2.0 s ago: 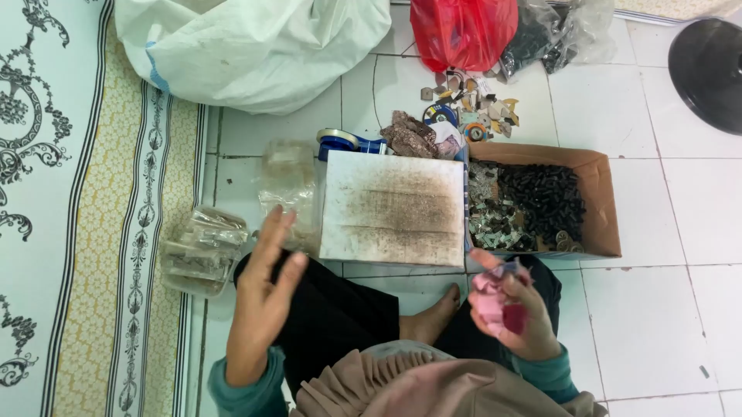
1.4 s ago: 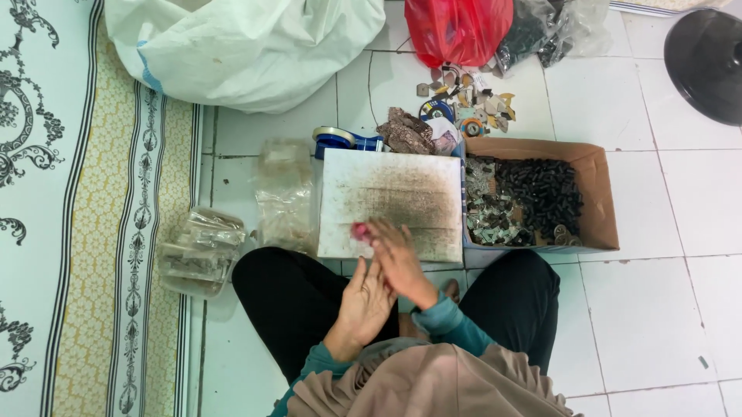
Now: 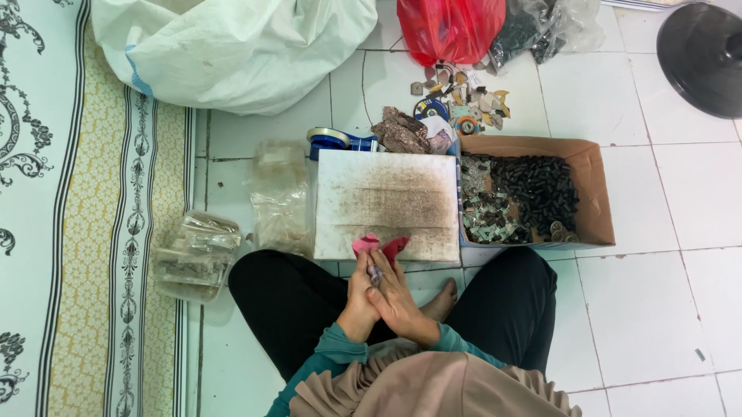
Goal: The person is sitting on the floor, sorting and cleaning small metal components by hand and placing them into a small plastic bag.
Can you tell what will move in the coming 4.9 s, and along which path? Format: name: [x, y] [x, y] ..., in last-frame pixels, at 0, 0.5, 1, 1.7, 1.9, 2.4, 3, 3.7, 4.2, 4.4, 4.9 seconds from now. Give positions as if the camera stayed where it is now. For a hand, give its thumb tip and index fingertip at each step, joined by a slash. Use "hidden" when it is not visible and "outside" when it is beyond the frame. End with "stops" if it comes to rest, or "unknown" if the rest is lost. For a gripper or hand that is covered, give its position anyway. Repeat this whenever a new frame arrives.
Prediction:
pink and red cloth: [377, 253] [361, 243] [403, 287] [329, 277] [307, 282] [370, 258] [403, 260] [410, 241] [408, 131] [391, 128] [391, 128]
left hand: [363, 243]/[374, 246] [339, 220]/[360, 230] [405, 289]/[399, 300] [317, 254]/[326, 277] [280, 264]/[305, 284] [359, 264]/[394, 255] [364, 257]/[389, 255] [388, 270]/[424, 272] [374, 273]/[401, 273] [362, 274]/[386, 272] [394, 280]/[415, 285]
right hand: [369, 289]/[368, 257] [385, 277]/[374, 271] [403, 325]/[400, 332] [506, 238]/[461, 226] [495, 236]/[451, 223] [370, 261]/[364, 244] [407, 247]/[396, 244] [417, 243]/[412, 233] [430, 115]/[436, 111] [450, 135]/[447, 131] [539, 203]/[534, 199]

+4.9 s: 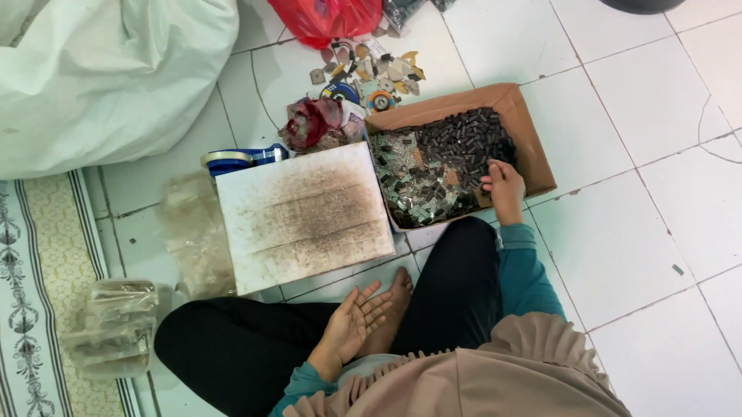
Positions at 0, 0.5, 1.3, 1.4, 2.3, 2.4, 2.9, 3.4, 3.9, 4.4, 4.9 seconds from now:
left hand: [353, 288]/[379, 286] [379, 212]/[397, 207] [412, 214]/[411, 212] [415, 212]/[413, 209] [402, 176]/[408, 151] [405, 179]/[407, 153] [407, 190]/[411, 161] [421, 182]/[416, 162] [419, 177]/[414, 160] [409, 165]/[419, 163] [417, 168]/[426, 177]
right hand: [493, 166]/[488, 162] [471, 177]/[468, 170] [437, 209]/[421, 196] [439, 206]/[422, 197] [414, 209]/[404, 201] [422, 210]/[410, 206] [426, 220]/[421, 200] [426, 214]/[423, 207] [441, 188]/[435, 181] [446, 181]/[442, 169] [438, 186]/[431, 169]

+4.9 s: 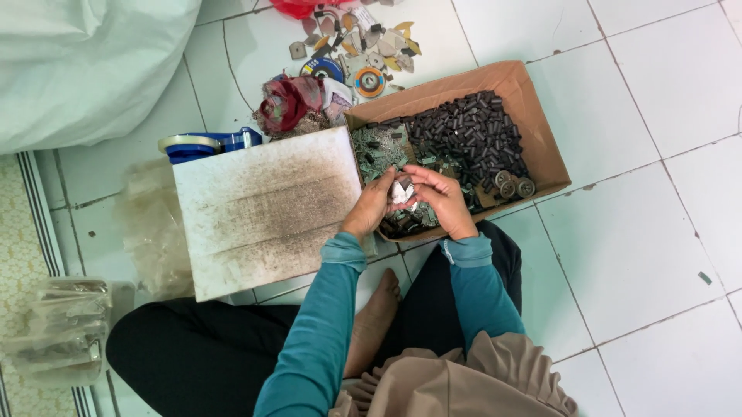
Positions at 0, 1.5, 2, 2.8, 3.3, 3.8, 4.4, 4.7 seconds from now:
bunch of small metal plates: [401, 192] [404, 193] [384, 183] [280, 175] [268, 181] stops
left hand: [394, 165]/[407, 174] [395, 192]/[407, 163] [378, 196]/[384, 158] [265, 186]/[241, 146] [354, 171]/[363, 139] [400, 190]/[393, 171] [401, 177]/[404, 166] [401, 165]/[405, 151]
right hand: [416, 188]/[408, 168] [422, 184]/[413, 166] [392, 187]/[383, 169] [280, 180]/[266, 164] [408, 152]/[400, 142] [414, 199]/[417, 166] [412, 182]/[410, 166] [419, 170]/[416, 164]

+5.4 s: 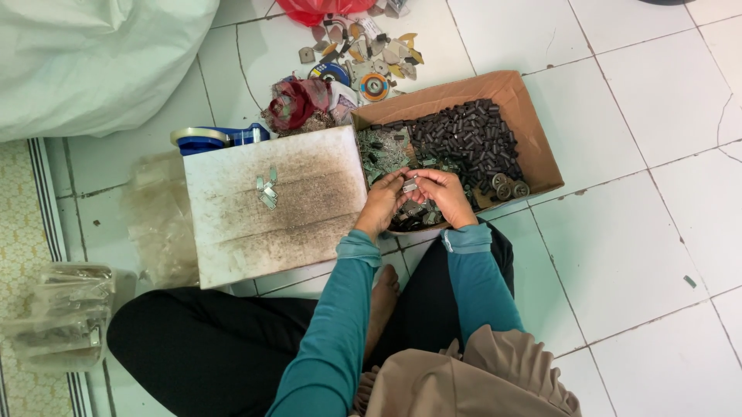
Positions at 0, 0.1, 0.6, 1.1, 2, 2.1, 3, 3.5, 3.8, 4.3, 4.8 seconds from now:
bunch of small metal plates: [409, 185] [409, 184] [412, 182] [409, 185] [399, 178] stops
left hand: [402, 177]/[406, 167] [403, 178]/[406, 167] [413, 185]/[412, 181] [408, 185]/[407, 175] [387, 166]/[397, 159] [387, 165]/[397, 158] [387, 164]/[398, 159] [388, 162]/[398, 157] stops
right hand: [416, 180]/[409, 173] [416, 181]/[409, 173] [417, 177]/[413, 168] [416, 178]/[409, 170] [415, 205]/[414, 194] [416, 207]/[416, 192] [427, 166]/[421, 164] [414, 173]/[408, 168] [413, 173]/[412, 170] [409, 198]/[411, 184] [419, 184]/[416, 182]

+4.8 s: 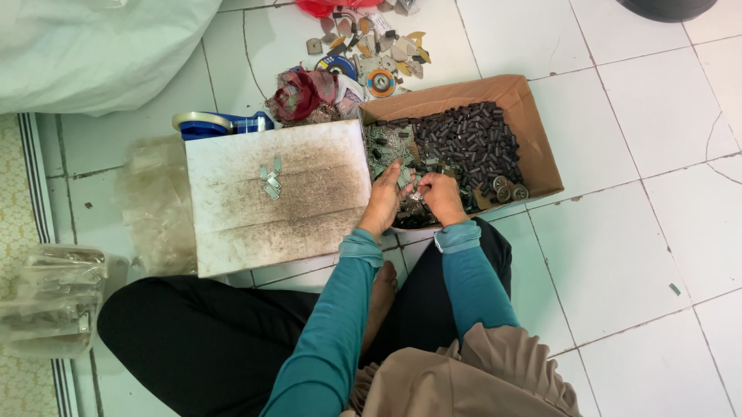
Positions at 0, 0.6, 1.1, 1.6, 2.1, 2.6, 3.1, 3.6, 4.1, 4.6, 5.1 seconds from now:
bunch of small metal plates: [405, 177] [409, 184] [337, 183] [311, 185] [314, 180] stops
bunch of small metal plates: hidden hidden hidden hidden hidden hidden hidden hidden [421, 206] [420, 200] [425, 190]
left hand: [397, 162]/[402, 157] [400, 170]/[408, 165] [334, 191]/[335, 165] [304, 201]/[296, 160] [305, 195]/[296, 162] [425, 187]/[431, 172] [413, 197]/[407, 182] [415, 195]/[406, 178] [411, 184]/[411, 177] [411, 180]/[418, 182] [410, 177]/[424, 173]
right hand: [422, 188]/[419, 186] [424, 180]/[420, 177] [344, 178]/[342, 174] [324, 179]/[319, 168] [317, 192]/[316, 166] [444, 189]/[441, 182] [420, 224]/[420, 204] [423, 224]/[417, 224] [424, 203]/[424, 201] [431, 194]/[423, 186] [439, 199]/[432, 174]

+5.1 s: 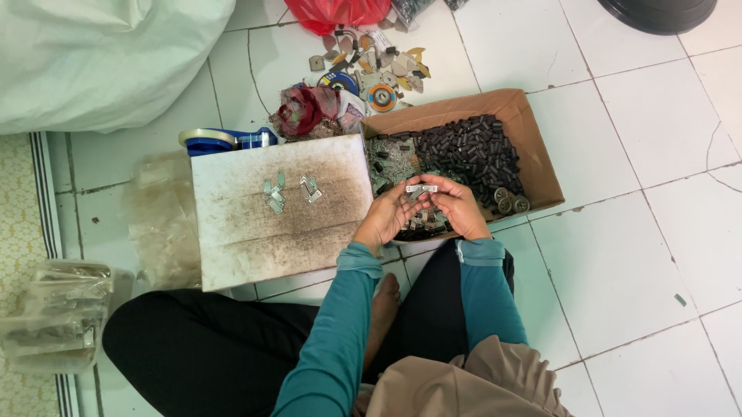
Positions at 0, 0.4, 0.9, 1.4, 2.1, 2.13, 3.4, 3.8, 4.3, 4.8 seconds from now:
bunch of small metal plates: [419, 192] [415, 190] [403, 196] [345, 208] [290, 221] stops
left hand: [403, 179]/[417, 175] [400, 180]/[414, 174] [389, 187]/[400, 175] [333, 203]/[341, 187] [240, 209]/[252, 193] [240, 208]/[252, 191] [411, 191]/[403, 193] [409, 204]/[411, 197] [412, 194]/[405, 195] [406, 186]/[402, 182]
right hand: [432, 200]/[425, 176] [429, 200]/[422, 176] [424, 201]/[421, 172] [350, 215]/[350, 187] [300, 218]/[293, 200] [306, 216]/[299, 197] [417, 216]/[419, 198] [419, 213]/[416, 199] [413, 212]/[412, 206] [407, 210]/[409, 201]

